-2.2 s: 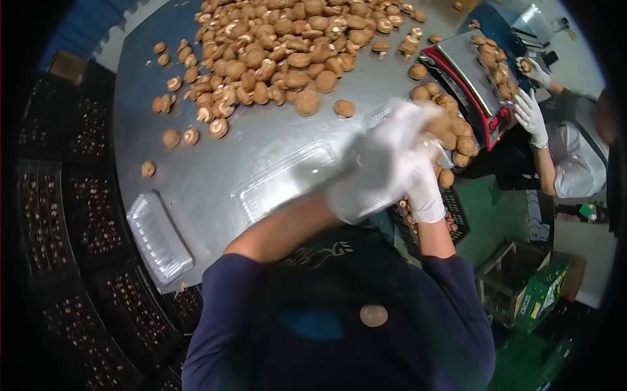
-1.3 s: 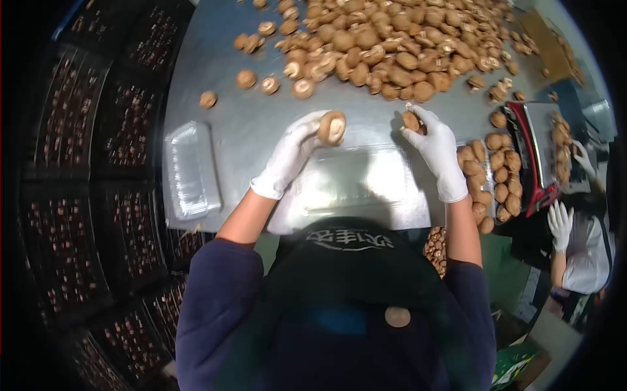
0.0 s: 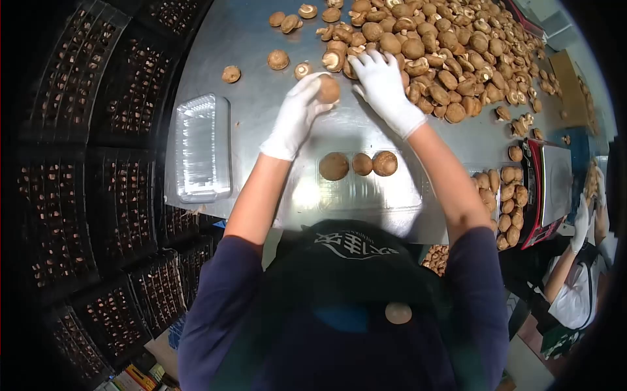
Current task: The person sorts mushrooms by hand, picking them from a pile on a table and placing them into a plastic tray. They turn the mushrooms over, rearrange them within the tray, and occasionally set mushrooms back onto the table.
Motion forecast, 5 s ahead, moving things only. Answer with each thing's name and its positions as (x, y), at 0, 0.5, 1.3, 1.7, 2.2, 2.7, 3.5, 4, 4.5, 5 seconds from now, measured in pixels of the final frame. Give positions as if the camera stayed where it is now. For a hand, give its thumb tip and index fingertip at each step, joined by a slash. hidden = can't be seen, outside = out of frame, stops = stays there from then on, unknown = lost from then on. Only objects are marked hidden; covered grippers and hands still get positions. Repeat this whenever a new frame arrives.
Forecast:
brown mushroom: (326, 89) (414, 167) (402, 167) stops
brown mushroom: hidden (445, 110) (421, 167) (419, 168) stops
brown mushroom: hidden hidden hidden hidden (434, 104) (327, 189) stops
brown mushroom: hidden hidden (459, 113) (459, 113) (455, 113) (406, 165) (355, 193) stops
brown mushroom: hidden hidden hidden hidden hidden hidden hidden hidden (379, 194) (363, 192)
brown mushroom: hidden hidden hidden hidden hidden (459, 124) (459, 124) (467, 135) (421, 197) (385, 196)
left hand: (314, 78)/(326, 75) (408, 178)/(415, 153) (399, 182)/(406, 147) (407, 180)/(412, 142) (438, 116)/(435, 95) (326, 202)/(324, 179) (334, 168)/(339, 146) (428, 109)/(431, 102) (375, 200)/(389, 181) (358, 201)/(367, 181)
right hand: (358, 81)/(355, 59) (439, 115)/(447, 96) (411, 175)/(434, 168) (415, 176)/(432, 161) (450, 122)/(464, 104) (405, 181)/(420, 161) (408, 183)/(411, 167) (469, 133)/(467, 125) (429, 199)/(416, 189) (387, 204)/(396, 187)

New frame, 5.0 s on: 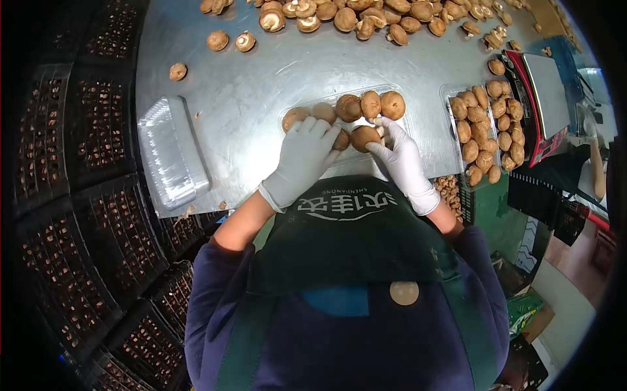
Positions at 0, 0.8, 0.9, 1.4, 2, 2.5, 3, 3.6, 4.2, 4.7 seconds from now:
clear plastic tray: (345, 127) (345, 127) (345, 127) (345, 127) (345, 127) (345, 127) (360, 121) (544, 94) (550, 93) (550, 93)
clear plastic tray: hidden hidden hidden hidden hidden hidden hidden hidden (179, 157) (188, 130)
large brown mushroom: (296, 120) (296, 120) (296, 120) (296, 120) (296, 120) (304, 114) (313, 107) (539, 64) (559, 74) hidden
small brown mushroom: (323, 113) (323, 113) (323, 113) (323, 113) (323, 113) (331, 108) (338, 102) (547, 79) (566, 87) hidden
brown mushroom: (349, 108) (349, 108) (349, 108) (349, 108) (349, 108) (349, 108) (365, 100) (554, 94) (572, 103) hidden
brown mushroom: (370, 105) (370, 105) (370, 105) (370, 105) (370, 105) (370, 105) (391, 98) (561, 106) (576, 113) hidden
brown mushroom: (392, 106) (392, 106) (392, 106) (392, 106) (392, 106) (392, 106) (412, 103) (564, 120) (579, 126) hidden
brown mushroom: (299, 149) (299, 149) (299, 149) (299, 149) (299, 149) (303, 144) (308, 139) (530, 69) (552, 75) hidden
brown mushroom: (326, 142) (326, 142) (326, 142) (326, 142) hidden hidden (333, 139) (537, 85) (558, 90) hidden
brown mushroom: (339, 140) (341, 135) (341, 135) (341, 135) hidden hidden (356, 129) (545, 94) (564, 100) hidden
brown mushroom: (365, 139) (363, 140) (363, 140) (363, 140) (363, 140) (363, 140) (376, 136) (548, 111) (568, 115) hidden
brown mushroom: (397, 34) (397, 34) (397, 34) (399, 49) (381, 124) (378, 122) (398, 119) (561, 116) (575, 121) hidden
brown mushroom: hidden hidden hidden (407, 27) (405, 130) (394, 134) (413, 135) (558, 133) (574, 135) hidden
left hand: (337, 152)/(340, 128) (357, 98)/(361, 79) (380, 61)/(386, 48) (405, 63)/(404, 43) (380, 141)/(387, 122) (344, 122)/(346, 101) (290, 124)/(294, 119) (530, 57)/(526, 56) (181, 158)/(167, 153) (214, 157)/(208, 148)
right hand: (369, 146)/(374, 126) (387, 139)/(385, 129) (401, 122)/(400, 111) (403, 32)/(419, 27) (400, 141)/(415, 124) (413, 139)/(425, 122) (428, 122)/(430, 111) (559, 131)/(557, 130) (436, 156)/(432, 143) (381, 143)/(379, 134)

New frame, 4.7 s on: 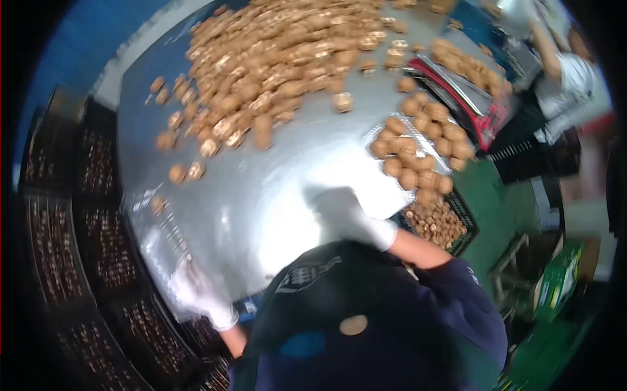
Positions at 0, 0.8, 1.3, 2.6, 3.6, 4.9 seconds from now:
clear plastic tray: (174, 249) (293, 214) stops
brown mushroom: (342, 102) (319, 119) (384, 132) (255, 225) stops
left hand: (198, 265)/(191, 260) (267, 145)/(252, 134) (375, 229)/(379, 203) (186, 144)/(180, 140) (202, 82)/(197, 80) (190, 193)/(211, 182)
right hand: (320, 214)/(316, 208) (329, 109)/(320, 105) (399, 116)/(366, 129) (258, 111)/(257, 88) (240, 98)/(231, 86) (276, 188)/(267, 167)

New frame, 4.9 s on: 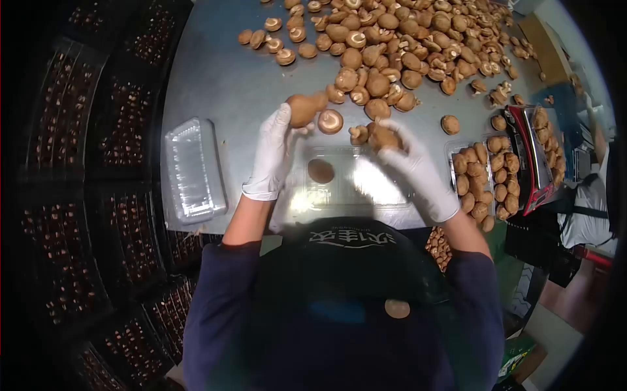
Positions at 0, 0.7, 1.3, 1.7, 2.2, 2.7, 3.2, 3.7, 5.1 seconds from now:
brown mushroom: (300, 109) (350, 172) stops
brown mushroom: (384, 138) (436, 233) hidden hidden hidden hidden hidden hidden hidden
brown mushroom: hidden hidden (309, 14) (290, 85) (332, 85) hidden hidden hidden hidden
brown mushroom: hidden hidden hidden hidden hidden hidden hidden (363, 80) (373, 171)
left hand: (288, 104)/(310, 105) (375, 145)/(383, 141) (311, 23)/(313, 6) (292, 69)/(300, 71) (337, 100)/(327, 94) (438, 239)/(455, 211) (386, 100)/(389, 80) (359, 83)/(357, 73) (324, 115)/(327, 90)
right hand: (381, 150)/(376, 123) (434, 243)/(435, 211) (375, 75)/(370, 67) (332, 48)/(331, 44) (372, 46)/(366, 41) (456, 221)/(436, 205) (506, 248)/(505, 243) (409, 66)/(401, 54) (387, 115)/(377, 99)

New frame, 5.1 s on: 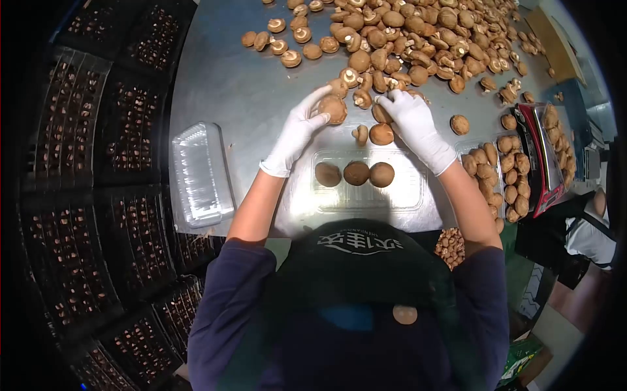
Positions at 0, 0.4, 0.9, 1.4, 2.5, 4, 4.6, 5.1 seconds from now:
large brown mushroom: (332, 109) (361, 136) (343, 196) (329, 199) hidden (328, 194) stops
brown mushroom: (382, 111) (403, 170) (404, 166) stops
brown mushroom: (381, 134) (381, 134) (381, 134) (390, 129) hidden (353, 198) stops
small brown mushroom: hidden hidden (343, 136) (343, 136) (375, 181) (373, 198) stops
brown mushroom: hidden (413, 102) (413, 102) (413, 102) (425, 102) (404, 198) stops
large brown mushroom: hidden hidden hidden hidden hidden (421, 185) (396, 193) (395, 194)
brown mushroom: (458, 124) (458, 124) (458, 124) (458, 124) (458, 124) (458, 124) (458, 124) (440, 117)
left hand: (330, 118)/(333, 92) (364, 153)/(367, 118) (341, 207)/(344, 184) (333, 207)/(326, 186) (373, 188)/(385, 171) (351, 162)/(352, 141) (340, 170)/(346, 149) (332, 170)/(333, 145)
right hand: (394, 116)/(383, 100) (402, 185)/(411, 157) (405, 186)/(412, 153) (387, 147)/(392, 123) (418, 116)/(432, 95) (428, 190)/(427, 165) (400, 205)/(405, 177) (428, 126)/(434, 106)

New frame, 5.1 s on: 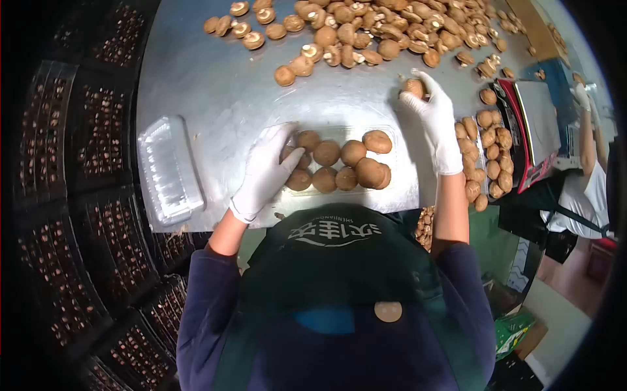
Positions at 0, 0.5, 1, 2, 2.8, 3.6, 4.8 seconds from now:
clear plastic tray: (339, 159) (339, 159) (367, 154) (541, 121) stops
clear plastic tray: hidden hidden hidden hidden (178, 175) (332, 157) (332, 157)
brown mushroom: (294, 156) (294, 156) (317, 141) hidden hidden hidden hidden
brown mushroom: (326, 152) (326, 152) (356, 144) hidden hidden hidden hidden
brown mushroom: (354, 152) (354, 152) (386, 149) hidden hidden hidden hidden
large brown mushroom: (299, 179) (299, 179) (319, 167) hidden hidden hidden hidden
brown mushroom: (377, 142) (377, 142) (412, 140) hidden hidden hidden hidden
brown mushroom: (325, 180) (325, 180) (351, 175) hidden hidden hidden hidden
small brown mushroom: (346, 178) (346, 178) (376, 179) hidden hidden hidden hidden
brown mushroom: (381, 176) (381, 176) (416, 183) hidden hidden hidden hidden
large brown mushroom: (369, 172) (369, 172) (401, 174) hidden hidden hidden hidden
brown mushroom: (308, 141) (308, 141) (338, 125) hidden hidden hidden hidden
brown mushroom: (413, 90) (344, 140) (382, 129) hidden hidden hidden hidden
brown mushroom: (284, 75) (284, 75) (284, 75) (284, 75) (284, 75) (287, 71) (289, 139)
brown mushroom: hidden hidden hidden hidden hidden (378, 59) (313, 148)
left hand: (300, 152)/(299, 126) (272, 156)/(269, 141) (302, 151)/(307, 141) (228, 112)/(225, 98) (180, 191)/(174, 188) (283, 79)/(282, 62) (267, 23)/(247, 9)
right hand: (401, 100)/(407, 79) (383, 141)/(383, 119) (434, 170)/(435, 156) (549, 186)/(549, 180) (357, 172)/(353, 161) (381, 60)/(379, 52) (319, 87)/(307, 69)

